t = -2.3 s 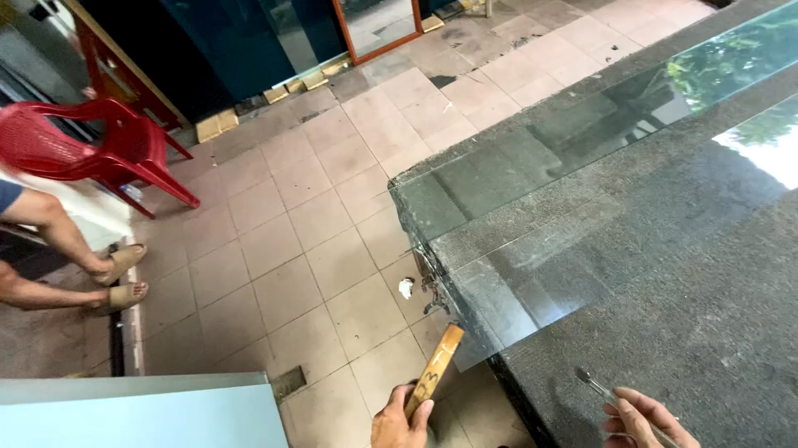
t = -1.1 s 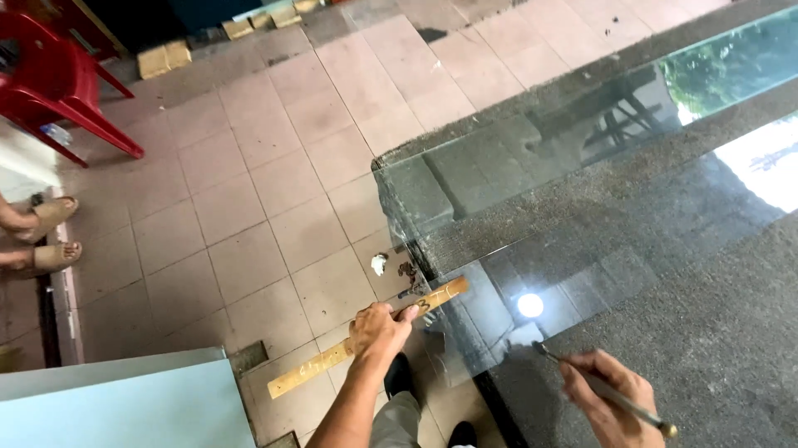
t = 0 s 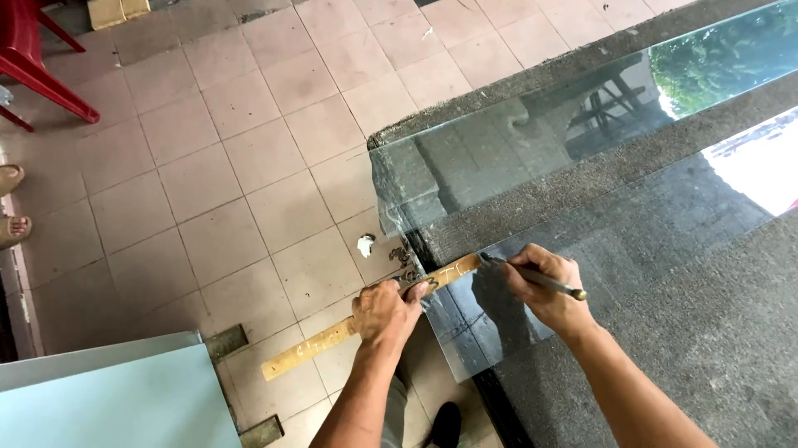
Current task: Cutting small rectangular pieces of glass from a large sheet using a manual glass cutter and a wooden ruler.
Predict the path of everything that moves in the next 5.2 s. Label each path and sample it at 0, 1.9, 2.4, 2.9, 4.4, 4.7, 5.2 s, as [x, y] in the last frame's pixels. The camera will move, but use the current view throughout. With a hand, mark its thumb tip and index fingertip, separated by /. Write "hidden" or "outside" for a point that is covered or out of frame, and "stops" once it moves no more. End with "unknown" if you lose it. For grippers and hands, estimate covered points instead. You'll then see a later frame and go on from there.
wooden ruler: [372, 319] hidden hidden [327, 288] hidden [388, 321] [393, 303]
brass-tipped glass cutter: [534, 276] outside [585, 409] [581, 416] hidden hidden [607, 320]
left hand: [424, 286]/[403, 305] outside/[414, 442] unknown
right hand: [505, 265]/[513, 271] [608, 423]/[604, 424] [587, 424]/[587, 418] [581, 424]/[584, 417] unknown

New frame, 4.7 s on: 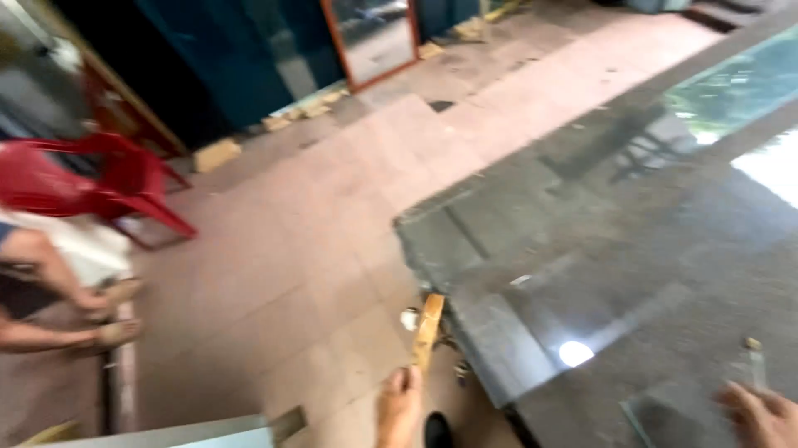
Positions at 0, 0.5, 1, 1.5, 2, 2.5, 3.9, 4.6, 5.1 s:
wooden ruler: [415, 371] [412, 347] [410, 346] [417, 354] [447, 423] [466, 399] [441, 381] [406, 338] [412, 354]
brass-tipped glass cutter: hidden [597, 335] [536, 295] [545, 309] [603, 387] outside [663, 442] [531, 288] [544, 307]
left hand: [420, 367]/[423, 380] [451, 319]/[435, 333] [449, 321]/[435, 333] [456, 330]/[442, 342] [491, 393]/[475, 410] [483, 362]/[473, 368] [470, 345]/[468, 371] [447, 311]/[429, 325] [454, 324]/[437, 341]

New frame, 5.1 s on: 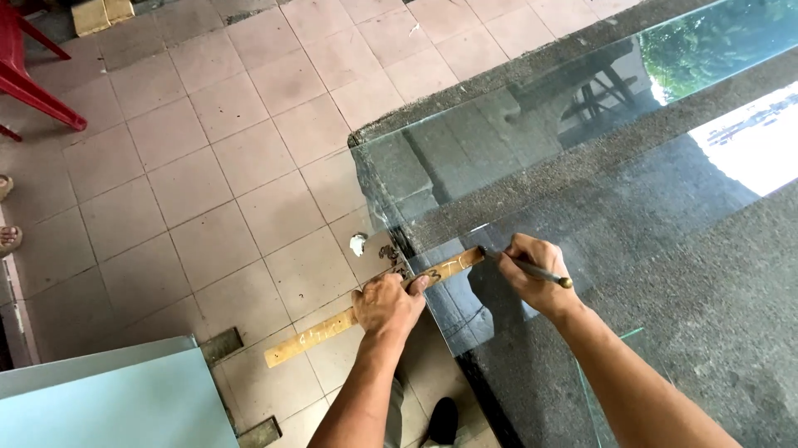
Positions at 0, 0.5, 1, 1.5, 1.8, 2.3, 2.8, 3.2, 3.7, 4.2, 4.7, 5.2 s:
wooden ruler: [374, 307] [405, 381] [418, 325] [349, 343] [348, 344] [348, 345] [475, 362] [596, 377] [363, 333] [367, 302] [369, 302] [376, 326]
brass-tipped glass cutter: [529, 268] [574, 357] [632, 401] [649, 385] [643, 376] [634, 359] outside outside [650, 405] [527, 265] [513, 256] [527, 286]
long clear glass strip: [630, 212] [630, 212] [656, 205] [642, 206] stops
small rectangular glass piece: hidden hidden hidden hidden hidden hidden hidden [641, 388] [611, 364] stops
left hand: [424, 277]/[402, 294] [459, 351]/[435, 366] [442, 291]/[428, 299] [372, 332]/[368, 337] [367, 331]/[366, 336] [367, 338]/[368, 343] unknown
right hand: [500, 257]/[515, 262] [541, 338]/[554, 343] [619, 399]/[640, 385] [599, 413]/[682, 373] [603, 404]/[660, 383] [602, 397]/[661, 342] outside/[665, 440] outside [621, 376]/[593, 375] [500, 259]/[505, 262] [485, 248]/[498, 256] [497, 275]/[513, 282]

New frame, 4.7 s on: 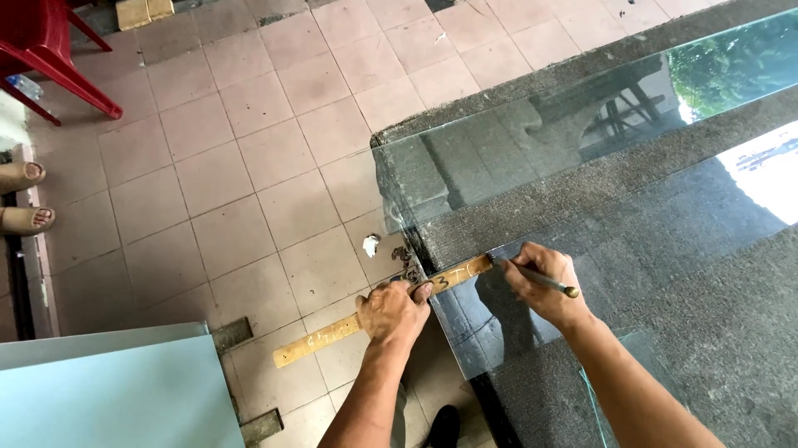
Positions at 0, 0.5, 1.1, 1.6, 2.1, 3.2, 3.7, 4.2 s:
wooden ruler: [383, 310] [388, 335] [439, 419] [400, 348] [417, 360] [373, 303] [381, 300] [396, 344]
brass-tipped glass cutter: [534, 276] [546, 307] [586, 397] [576, 343] [649, 411] [547, 284] [533, 267] [558, 319]
long clear glass strip: [648, 236] [648, 236] [648, 236] [657, 241] [660, 249] stops
small rectangular glass piece: hidden hidden hidden hidden [461, 408] [622, 392] stops
left hand: [427, 286]/[411, 298] [435, 312]/[417, 326] [474, 406]/[440, 398] [424, 320]/[421, 321] [447, 382]/[448, 377] [421, 278]/[401, 292] [428, 278]/[410, 293] [446, 323]/[427, 337]
right hand: [505, 265]/[518, 274] [516, 294]/[531, 302] [559, 382]/[571, 387] [594, 354]/[602, 300] [642, 410]/[619, 372] [519, 276]/[523, 275] [504, 255]/[515, 263] [529, 309]/[542, 312]

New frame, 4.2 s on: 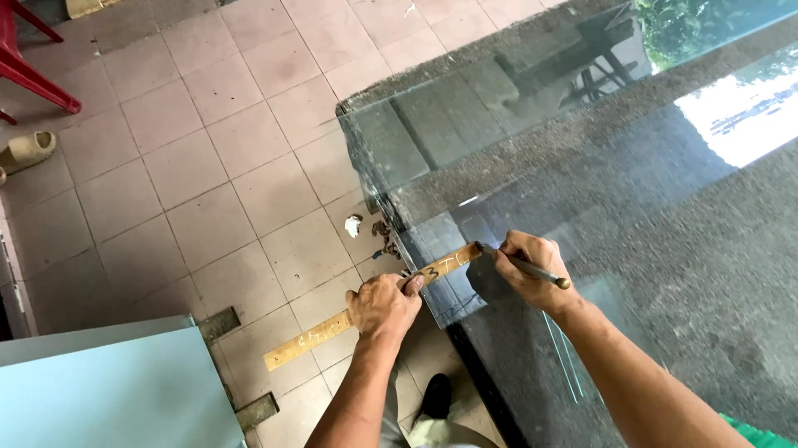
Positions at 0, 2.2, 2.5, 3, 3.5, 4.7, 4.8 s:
wooden ruler: [373, 306] [395, 317] [399, 278] [507, 319] [575, 353] [362, 305] [352, 307]
brass-tipped glass cutter: [526, 265] hidden [566, 318] [604, 341] [645, 313] [676, 265] [636, 268]
small rectangular glass piece: hidden [600, 331] [600, 331] [586, 341] [608, 337] [659, 321] [659, 321]
left hand: [420, 280]/[403, 296] [434, 273]/[415, 287] [426, 272]/[397, 279] [520, 326]/[515, 334] [593, 343]/[578, 352] [393, 274]/[379, 291] [389, 270]/[372, 288]

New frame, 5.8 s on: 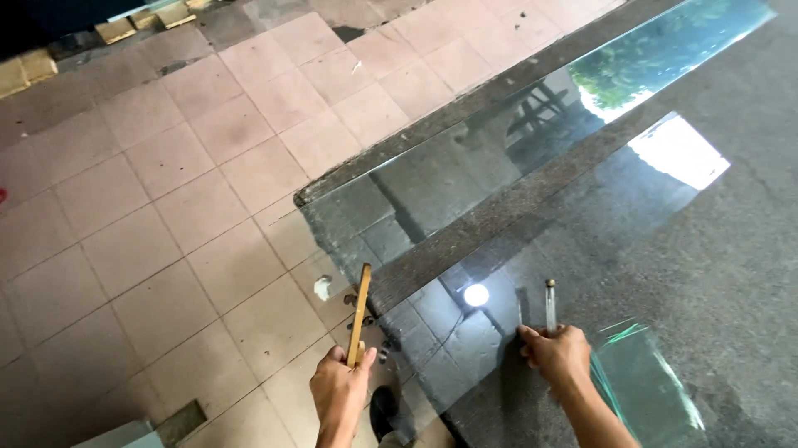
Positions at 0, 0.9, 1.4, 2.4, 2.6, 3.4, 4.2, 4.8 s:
wooden ruler: [355, 342] [358, 330] [297, 375] [301, 374] [301, 375] [302, 375] outside [357, 403]
brass-tipped glass cutter: [550, 314] [546, 293] [541, 317] [467, 303] [460, 302] [452, 306] [517, 386] [523, 403]
long clear glass strip: [561, 261] [547, 240] [545, 241] [545, 241] [545, 241] [545, 241] [545, 241] [535, 259]
left hand: [372, 348]/[359, 367] [376, 328]/[356, 340] [341, 338]/[326, 357] [348, 334]/[330, 346] [348, 335]/[330, 347] [348, 335]/[331, 354] [400, 405]/[382, 418] [378, 367]/[373, 376]
right hand: [523, 329]/[531, 344] [519, 306]/[531, 325] [518, 298]/[499, 316] [435, 298]/[439, 301] [429, 296]/[439, 300] [422, 299]/[435, 305] [484, 373]/[497, 376] [496, 399]/[492, 388]

